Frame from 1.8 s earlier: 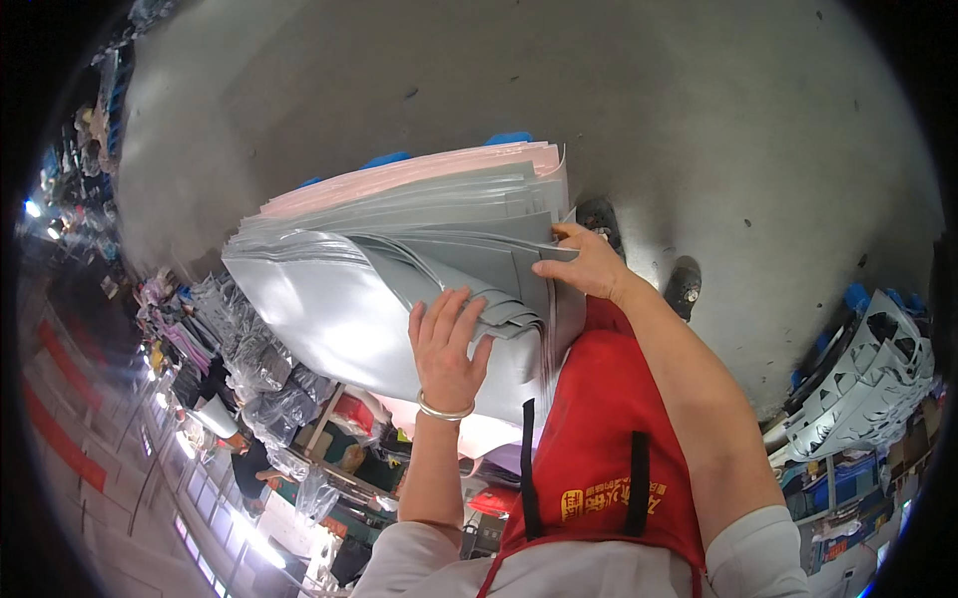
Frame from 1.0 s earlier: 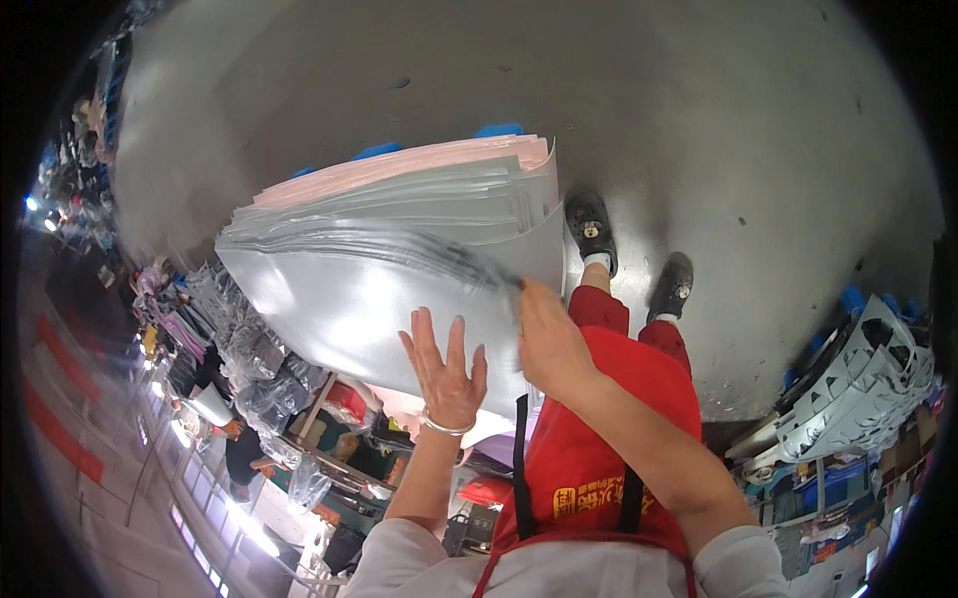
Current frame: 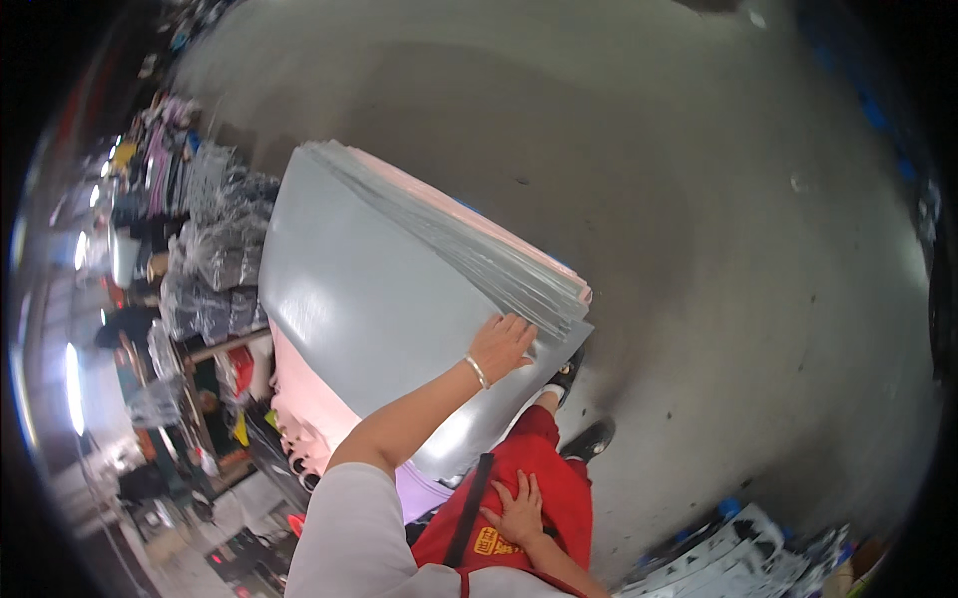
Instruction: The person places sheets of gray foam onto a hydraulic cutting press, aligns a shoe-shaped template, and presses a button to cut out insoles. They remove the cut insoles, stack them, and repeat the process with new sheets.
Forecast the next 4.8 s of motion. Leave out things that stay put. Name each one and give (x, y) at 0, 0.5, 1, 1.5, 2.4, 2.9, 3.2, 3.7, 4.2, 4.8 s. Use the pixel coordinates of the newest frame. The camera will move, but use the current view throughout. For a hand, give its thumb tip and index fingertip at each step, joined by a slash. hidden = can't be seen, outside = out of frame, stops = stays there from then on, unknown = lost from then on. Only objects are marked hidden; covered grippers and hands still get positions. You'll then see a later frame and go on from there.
gray foam sheet: (382, 306) (313, 324) (252, 568) outside outside outside outside outside outside outside
left hand: (522, 364)/(532, 328) (437, 424)/(410, 411) outside outside outside outside outside outside outside outside
right hand: (479, 511)/(493, 482) (579, 490)/(591, 470) (623, 471)/(631, 444) outside outside outside outside outside outside outside

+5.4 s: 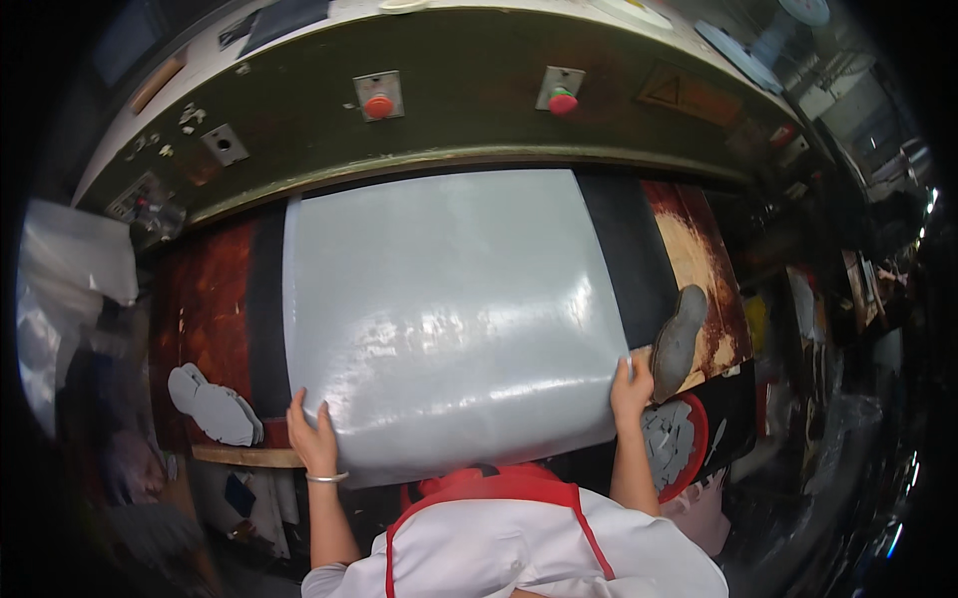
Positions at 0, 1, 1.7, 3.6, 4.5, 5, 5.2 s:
gray foam sheet: (457, 321) (440, 269) (452, 265) (480, 197) (449, 234) (459, 251) (451, 264)
shoe-shaped cutting die: (678, 341) (684, 331) (361, 269) (356, 204) (415, 218) (415, 246) (415, 246)
wooden sliding press table: (457, 329) (457, 329) (457, 329) (472, 247) (400, 272) (419, 284) (440, 287)
left hand: (320, 406)/(298, 389) (360, 348)/(347, 323) (359, 353)/(336, 325) (342, 293)/(338, 294) (344, 320)/(334, 290) (334, 300)/(327, 277) (331, 343)/(327, 328)
right hand: (621, 357)/(627, 350) (670, 349)/(698, 332) (362, 337)/(365, 278) (466, 249)/(471, 247) (432, 287)/(444, 217) (478, 218)/(526, 180) (584, 147)/(640, 139)

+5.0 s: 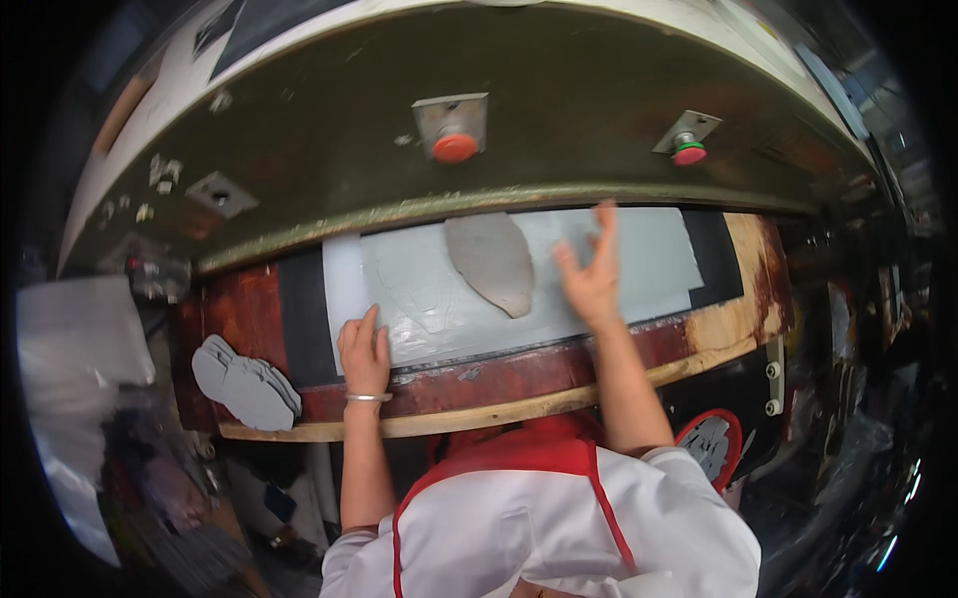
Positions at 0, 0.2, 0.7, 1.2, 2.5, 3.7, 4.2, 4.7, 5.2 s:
gray foam sheet: (531, 284) (524, 301) (524, 301) (524, 301) (500, 318) (508, 292) (510, 338) (520, 320) (527, 205)
shoe-shaped cutting die: (491, 257) (491, 257) (491, 257) (491, 257) (491, 257) (491, 257) (533, 321) (598, 282) (583, 212)
wooden sliding press table: (486, 321) (509, 324) (553, 309) (559, 382) (498, 356) (508, 330) (515, 373) (510, 358) (517, 279)
left hand: (383, 333)/(374, 308) (383, 380)/(378, 364) (363, 345)/(355, 346) (398, 441)/(394, 441) (369, 352)/(361, 319) (413, 403)/(411, 402) (365, 416)/(357, 386) (362, 387)/(354, 356) (392, 334)/(387, 315)
right hand: (555, 249)/(608, 204) (681, 179)/(735, 173) (581, 279)/(630, 246) (572, 396)/(575, 399) (567, 264)/(638, 222) (585, 325)/(595, 303) (532, 404)/(578, 324) (586, 346)/(643, 284) (625, 145)/(701, 138)

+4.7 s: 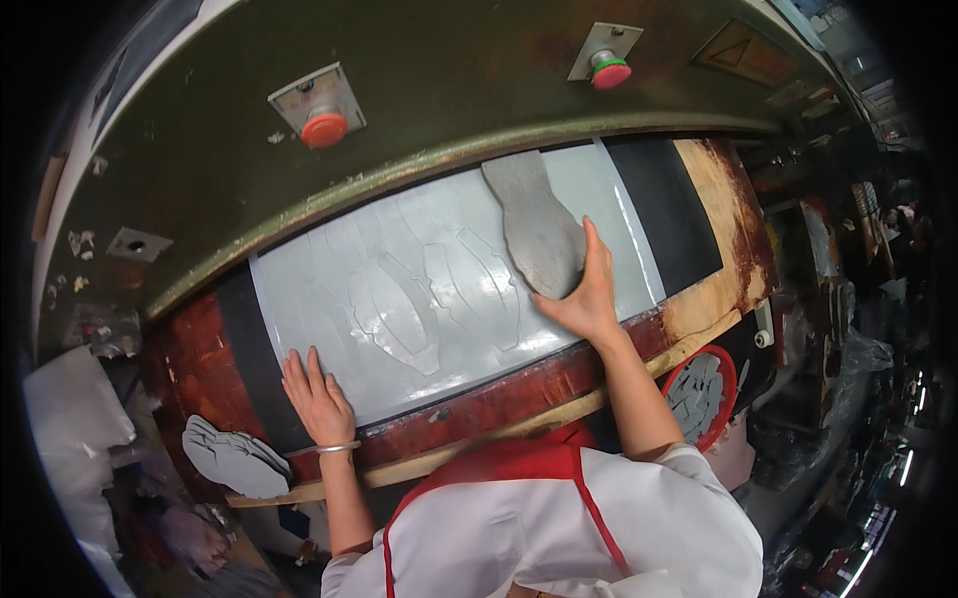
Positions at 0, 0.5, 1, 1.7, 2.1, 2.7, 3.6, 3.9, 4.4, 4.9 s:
gray foam sheet: (449, 284) (422, 162) (422, 162) (451, 259) (451, 303) (433, 277) (407, 221) (407, 221) (416, 290) (468, 320)
shoe-shaped cutting die: (534, 224) (504, 153) (509, 175) (516, 204) (567, 279) (559, 200) (531, 159) (522, 146) (549, 195) (606, 250)
wooden sliding press table: (457, 321) (447, 237) (448, 220) (466, 301) (469, 326) (455, 305) (439, 261) (439, 263) (452, 312) (467, 293)
left hand: (325, 380)/(309, 352) (339, 321)/(329, 303) (336, 300)/(335, 296) (374, 350)/(360, 326) (392, 423)/(378, 392) (375, 380)/(362, 345) (355, 299)/(351, 292) (373, 317)/(366, 306) (408, 395)/(406, 367) (422, 481)/(441, 456)
right hand: (539, 293)/(589, 218) (542, 73)/(628, 53) (513, 233)/(523, 200) (519, 263)/(540, 196) (570, 354)/(613, 274) (551, 261)/(610, 212) (520, 170)/(570, 129) (482, 285)/(486, 259) (550, 270)/(575, 231) (620, 307)/(635, 249)

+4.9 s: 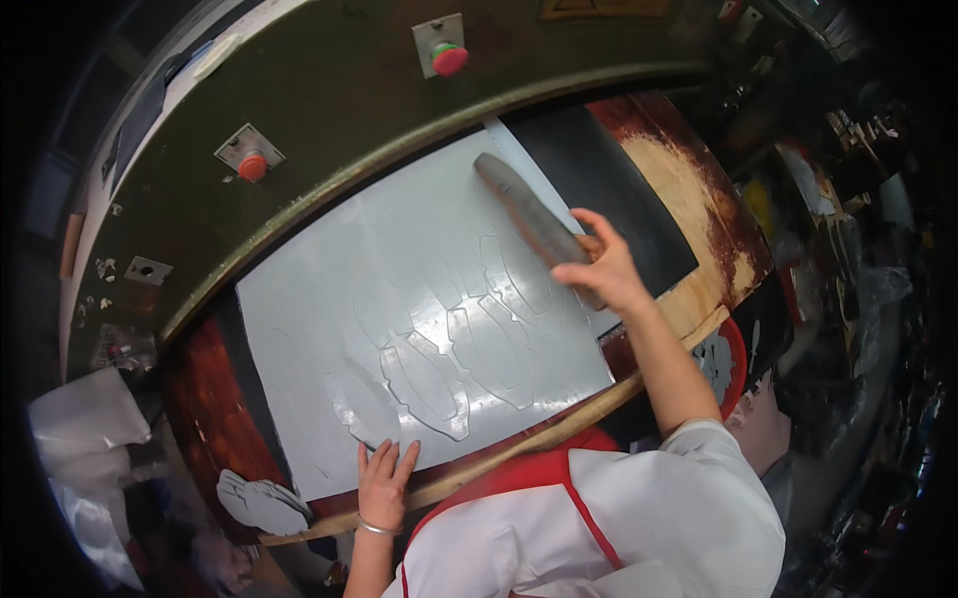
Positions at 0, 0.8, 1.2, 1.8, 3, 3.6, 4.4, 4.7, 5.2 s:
gray foam sheet: (412, 314) (494, 275) (477, 255) (482, 333) (445, 365) (427, 347) (427, 383) (412, 372) (427, 358)
shoe-shaped cutting die: (539, 227) (653, 256) stops
bunch of gray insoles: hidden hidden (518, 306) (478, 339) (321, 160) (446, 412) (242, 371) (413, 433) (406, 429)
left hand: (402, 475)/(415, 449) (555, 356)/(569, 324) (495, 283)/(495, 268) (455, 374)/(494, 350) (253, 147)/(246, 127) (475, 453)/(494, 432) (294, 385)/(304, 384) (413, 467)/(438, 461) (419, 472)/(435, 451)
right hand: (558, 278)/(571, 220) (580, 346)/(566, 285) (568, 349)/(566, 338) (590, 433)/(586, 395) (578, 421)/(572, 405) (519, 451)/(511, 426) (501, 487)/(489, 457) (478, 480)/(472, 459) (456, 406)/(482, 437)

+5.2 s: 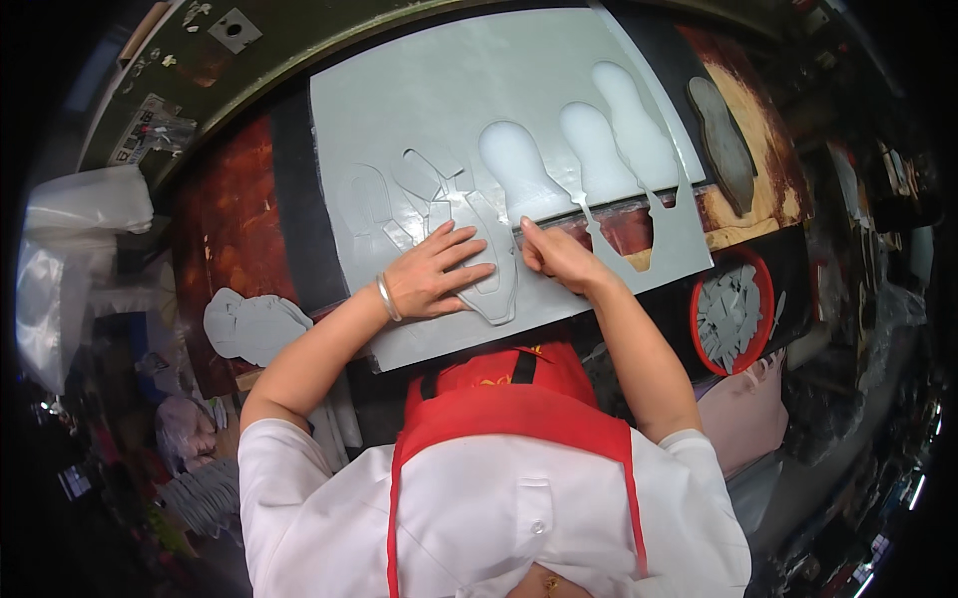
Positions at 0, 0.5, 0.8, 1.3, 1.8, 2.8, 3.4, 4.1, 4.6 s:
gray foam sheet: (501, 172) (495, 158) (484, 160) (480, 160) (480, 149) (458, 140) stops
bunch of gray insoles: (461, 239) (388, 147) (281, 59) (396, 266) (190, 180) (262, 321) (273, 315) (270, 361) (240, 349)
stack of gray insoles: (254, 327) (254, 327) (254, 327) (254, 327) (254, 327) (254, 327) (253, 336) (237, 338) (211, 336)
left hand: (458, 302)/(489, 270) (377, 154)/(376, 138) (213, 36)/(206, 10) (383, 312)/(413, 295) (166, 192)/(164, 180) (245, 353)/(212, 341) (227, 278)/(230, 262) (244, 377)/(232, 327) (235, 377)/(204, 323)
right hand: (525, 221)/(543, 267) (531, 247)/(543, 265) (475, 280)/(488, 275) (469, 291)/(476, 299) (489, 324)/(490, 321) (374, 314)/(366, 277) (308, 309)/(317, 271) (285, 352)/(296, 308) (277, 340)/(242, 302)

